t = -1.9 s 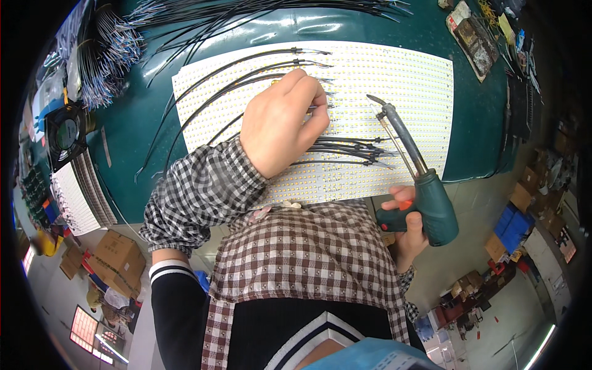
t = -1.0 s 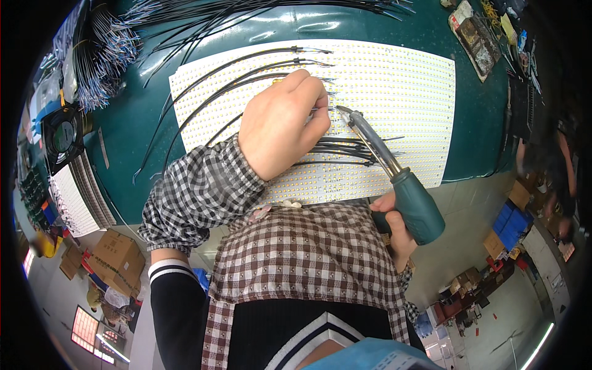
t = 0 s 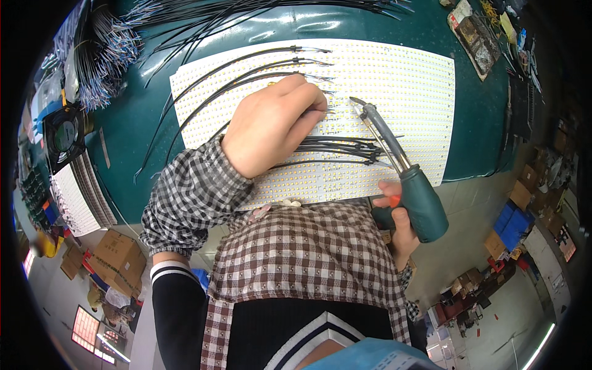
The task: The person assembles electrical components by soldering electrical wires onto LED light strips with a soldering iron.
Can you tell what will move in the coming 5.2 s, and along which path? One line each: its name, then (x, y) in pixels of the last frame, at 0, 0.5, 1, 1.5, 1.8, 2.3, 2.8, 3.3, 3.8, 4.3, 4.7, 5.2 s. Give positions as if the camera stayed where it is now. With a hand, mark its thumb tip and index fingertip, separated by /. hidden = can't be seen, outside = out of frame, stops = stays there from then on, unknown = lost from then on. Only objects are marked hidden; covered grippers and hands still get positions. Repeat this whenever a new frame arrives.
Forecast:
green soldering gun: (412, 179) (418, 177) (419, 179) (418, 179) (412, 181) (402, 179) (402, 179) (412, 178) (441, 184) (453, 181) (448, 175) (444, 180)
black lead wire: (330, 110) (334, 107) (332, 106) (333, 105) (333, 105) (335, 105) (334, 105) (333, 105) (227, 140) stops
black lead wire: hidden hidden hidden hidden hidden hidden hidden hidden hidden (327, 135) (289, 119) (324, 110)
right hand: (389, 208)/(393, 182) (403, 209)/(397, 179) (404, 212)/(398, 181) (399, 212)/(398, 183) (397, 214)/(390, 190) (375, 211)/(389, 189) (386, 210)/(381, 198) (398, 213)/(388, 195) (428, 218)/(427, 177) (436, 215)/(431, 185) (434, 212)/(426, 181) (432, 216)/(420, 186)

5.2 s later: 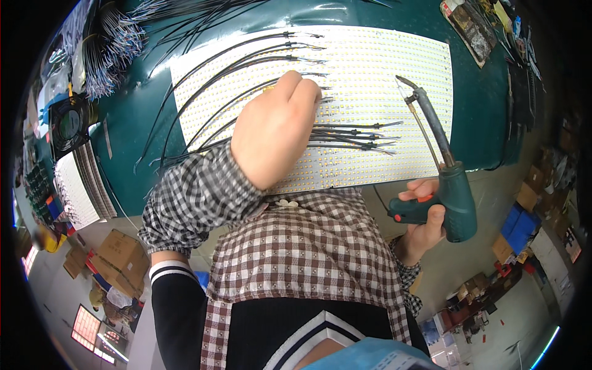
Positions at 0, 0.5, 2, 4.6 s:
green soldering gun: (451, 173) (426, 181) (400, 183) (403, 183)
right hand: (439, 210)/(427, 181) (413, 216)/(406, 186) (370, 216)/(392, 183) (385, 214)/(380, 202)

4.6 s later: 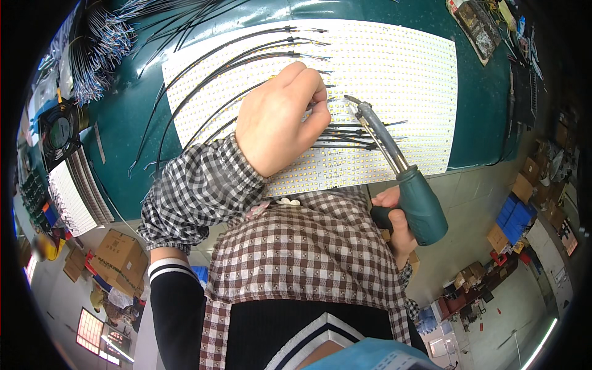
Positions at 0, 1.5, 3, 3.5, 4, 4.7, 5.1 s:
green soldering gun: (409, 178) (439, 170) (400, 179) (395, 178) (403, 178) (408, 178) (402, 177)
black lead wire: (331, 99) (224, 125) stops
black lead wire: hidden (307, 112) (320, 104) hidden hidden (324, 105) (325, 104)
left hand: (320, 106)/(315, 101) (298, 114)/(300, 105) (309, 113)/(303, 109) unknown
right hand: (391, 210)/(386, 196) (425, 209)/(415, 181) (384, 213)/(380, 198) (373, 211)/(380, 191) (387, 211)/(381, 187) (394, 211)/(387, 188) (387, 211)/(382, 193)

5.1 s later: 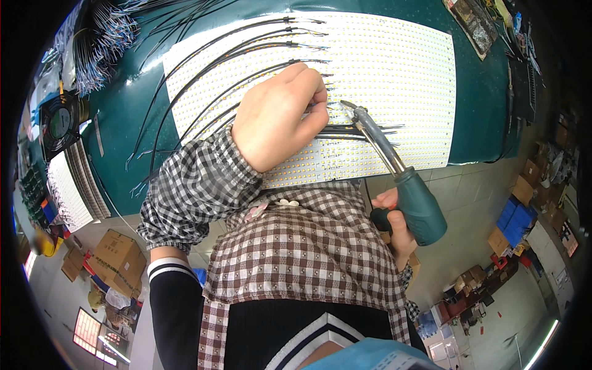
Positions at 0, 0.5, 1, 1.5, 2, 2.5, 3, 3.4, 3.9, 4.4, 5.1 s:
green soldering gun: (407, 179) (401, 177) (414, 180) (448, 179) (456, 182) (457, 182) (446, 185) (437, 185) (414, 190) (406, 186) (411, 187)
black lead wire: (330, 103) (330, 103) (282, 107) (233, 115) stops
black lead wire: hidden hidden hidden (323, 127) (319, 137) (278, 115) (325, 107) (327, 107) (328, 109) stops
right hand: (392, 212)/(387, 195) (383, 210)/(383, 197) (400, 213)/(390, 195) (434, 214)/(423, 184) (443, 215)/(442, 173) (444, 216)/(440, 175) (433, 214)/(426, 181) (422, 219)/(415, 183) (399, 221)/(390, 199) (378, 218)/(401, 178) (393, 218)/(389, 201)

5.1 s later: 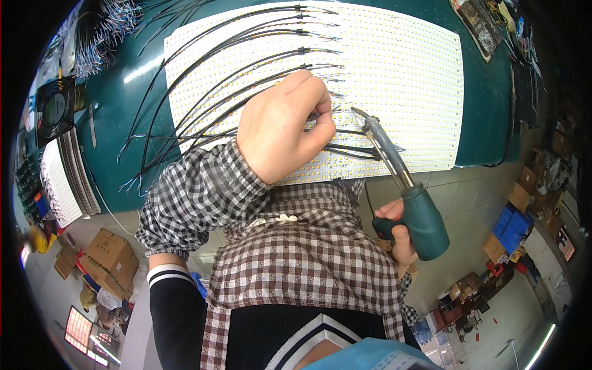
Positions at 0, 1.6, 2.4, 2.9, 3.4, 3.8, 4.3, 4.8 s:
green soldering gun: (413, 195) (411, 193) (421, 193) (443, 194) (456, 199) (458, 201) (454, 200) (445, 201)
black lead wire: (336, 111) (339, 111) (340, 111) (236, 115) stops
black lead wire: (340, 130) (340, 130) (340, 130) (337, 128) (323, 118) (319, 135) (347, 131) (337, 124)
left hand: (322, 115)/(316, 111) (327, 114)/(324, 106) (328, 113)/(323, 107) (321, 129)/(319, 121) (308, 121)/(307, 116) (295, 134)/(299, 130) (327, 122)/(337, 115) (321, 123)/(318, 118)
right hand: (396, 227)/(390, 209) (394, 223)/(390, 207) (406, 226)/(395, 205) (428, 227)/(420, 198) (442, 233)/(447, 182) (443, 234)/(446, 184) (439, 236)/(438, 188) (430, 237)/(422, 195)

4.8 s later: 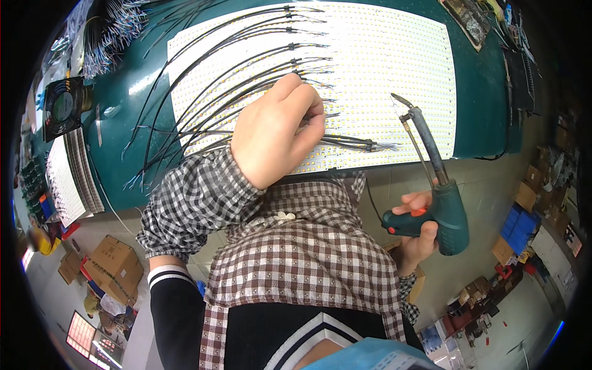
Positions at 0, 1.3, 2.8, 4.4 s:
green soldering gun: (445, 192) (428, 195) (407, 194) (412, 193)
right hand: (431, 229)/(422, 190) (411, 235)/(403, 201) (383, 226)/(397, 193) (397, 225)/(389, 207)

